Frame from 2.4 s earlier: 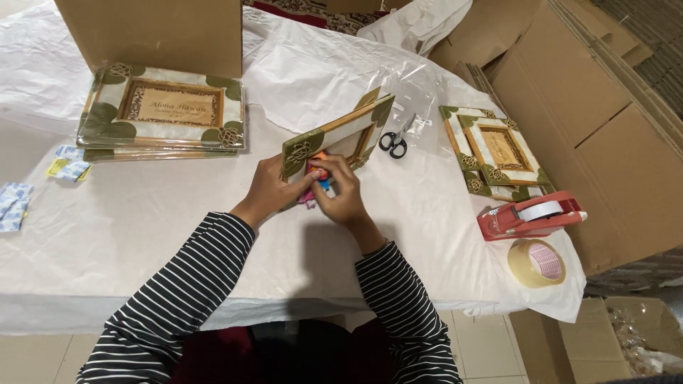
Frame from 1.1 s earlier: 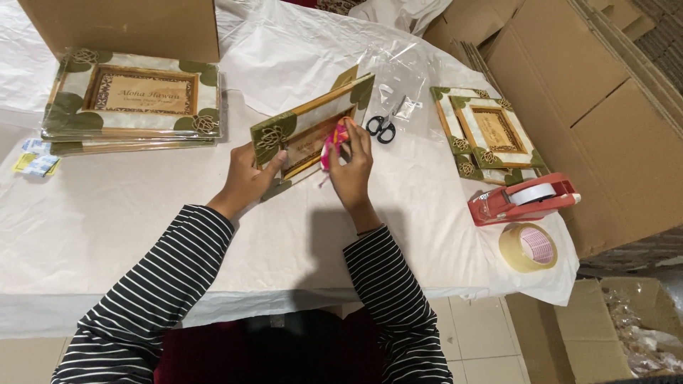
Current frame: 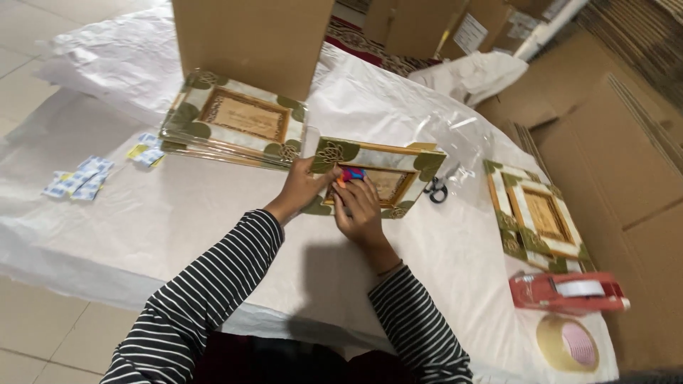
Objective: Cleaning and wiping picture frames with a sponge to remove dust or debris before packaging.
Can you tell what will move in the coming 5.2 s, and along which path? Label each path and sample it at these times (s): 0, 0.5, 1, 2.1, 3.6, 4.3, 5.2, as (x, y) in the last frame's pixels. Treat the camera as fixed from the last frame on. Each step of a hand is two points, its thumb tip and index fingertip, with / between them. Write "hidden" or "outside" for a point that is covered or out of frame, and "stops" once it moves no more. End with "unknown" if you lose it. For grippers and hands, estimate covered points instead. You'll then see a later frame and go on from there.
left hand: (341, 172)/(334, 175) (351, 183)/(336, 172) (347, 181)/(334, 171) (345, 180)/(334, 171) (341, 183)/(327, 172) (349, 183)/(331, 176) (348, 184)/(333, 175)
right hand: (335, 195)/(334, 185) (338, 200)/(343, 191) (332, 204)/(344, 183) (332, 206)/(342, 181) (352, 196)/(358, 186) (383, 184)/(371, 183) (336, 205)/(348, 179)

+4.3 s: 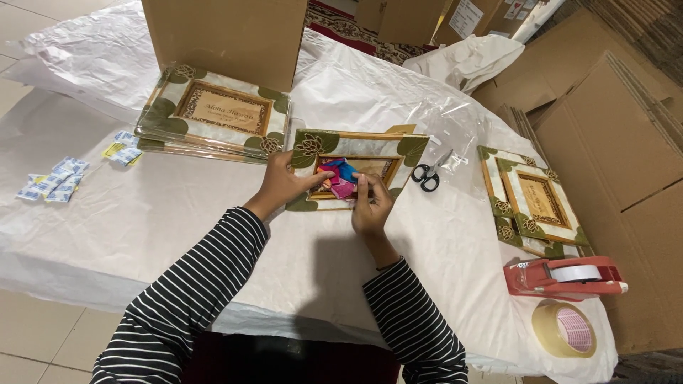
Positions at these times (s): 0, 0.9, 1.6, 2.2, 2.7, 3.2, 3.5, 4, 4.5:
multicolored cleaning cloth: (338, 177) (335, 172) (333, 177) (341, 177) (344, 177) (344, 179) (343, 179) (333, 188) (331, 191)
left hand: (330, 176)/(311, 169) (330, 177)/(314, 168) (331, 174)/(314, 173) (329, 172)/(316, 167) (327, 176)/(314, 173) (325, 173)/(313, 172) (324, 173)/(312, 171) (334, 178)/(321, 178) (331, 179)/(317, 181)
right hand: (364, 175)/(352, 174) (318, 198)/(329, 172) (319, 196)/(333, 166) (317, 200)/(326, 172) (317, 196)/(318, 175) (314, 202)/(317, 174) (315, 199)/(318, 174) (335, 190)/(332, 181) (330, 193)/(329, 184)

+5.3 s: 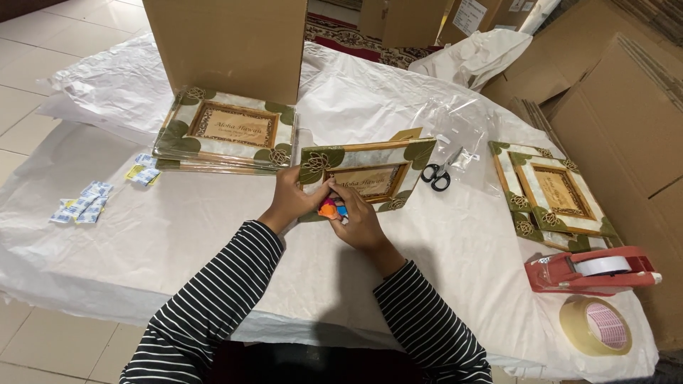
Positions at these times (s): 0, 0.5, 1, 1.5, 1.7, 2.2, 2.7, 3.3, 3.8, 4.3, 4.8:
multicolored cleaning cloth: (332, 209) (345, 194) (346, 191) (342, 198) (335, 210) (342, 195) (335, 199) (331, 203) (343, 193) (365, 188) (369, 194)
left hand: (333, 179)/(321, 179) (341, 189)/(325, 184) (350, 191)/(332, 188) (337, 180)/(326, 179) (334, 180)/(324, 179) (340, 181)/(329, 180) (337, 183)/(324, 180) (340, 182)/(325, 180) (338, 183)/(326, 183) (341, 183)/(330, 179) (333, 179)/(322, 176)
right hand: (327, 208)/(329, 185) (341, 189)/(348, 178) (351, 185)/(350, 185) (338, 194)/(338, 195) (329, 202)/(331, 202) (347, 193)/(348, 177) (332, 201)/(332, 192) (325, 213)/(329, 215) (343, 204)/(344, 204) (348, 198)/(346, 193) (356, 201)/(356, 203)

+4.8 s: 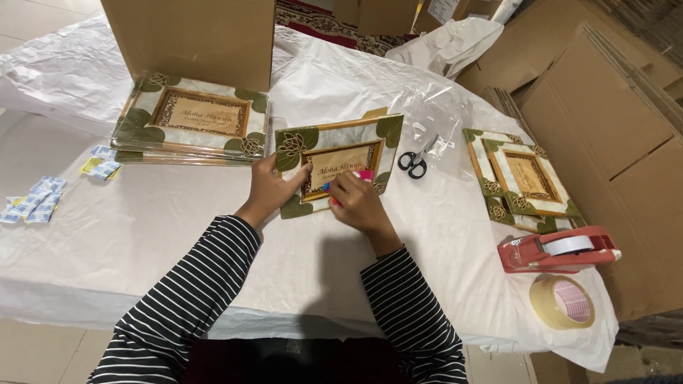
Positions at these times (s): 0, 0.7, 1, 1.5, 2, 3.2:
multicolored cleaning cloth: (347, 183) (338, 188) (335, 180) (366, 176) (321, 200) (358, 178)
left hand: (309, 169)/(298, 167) (314, 172)/(300, 171) (313, 171)/(300, 173) (316, 169)/(302, 171) (293, 157)/(291, 181) (279, 136)/(275, 169)
right hand: (333, 191)/(334, 194) (334, 188)/(331, 191) (335, 183)/(331, 185) (363, 173)/(361, 171) (313, 199)/(313, 193) (362, 171)/(365, 168)

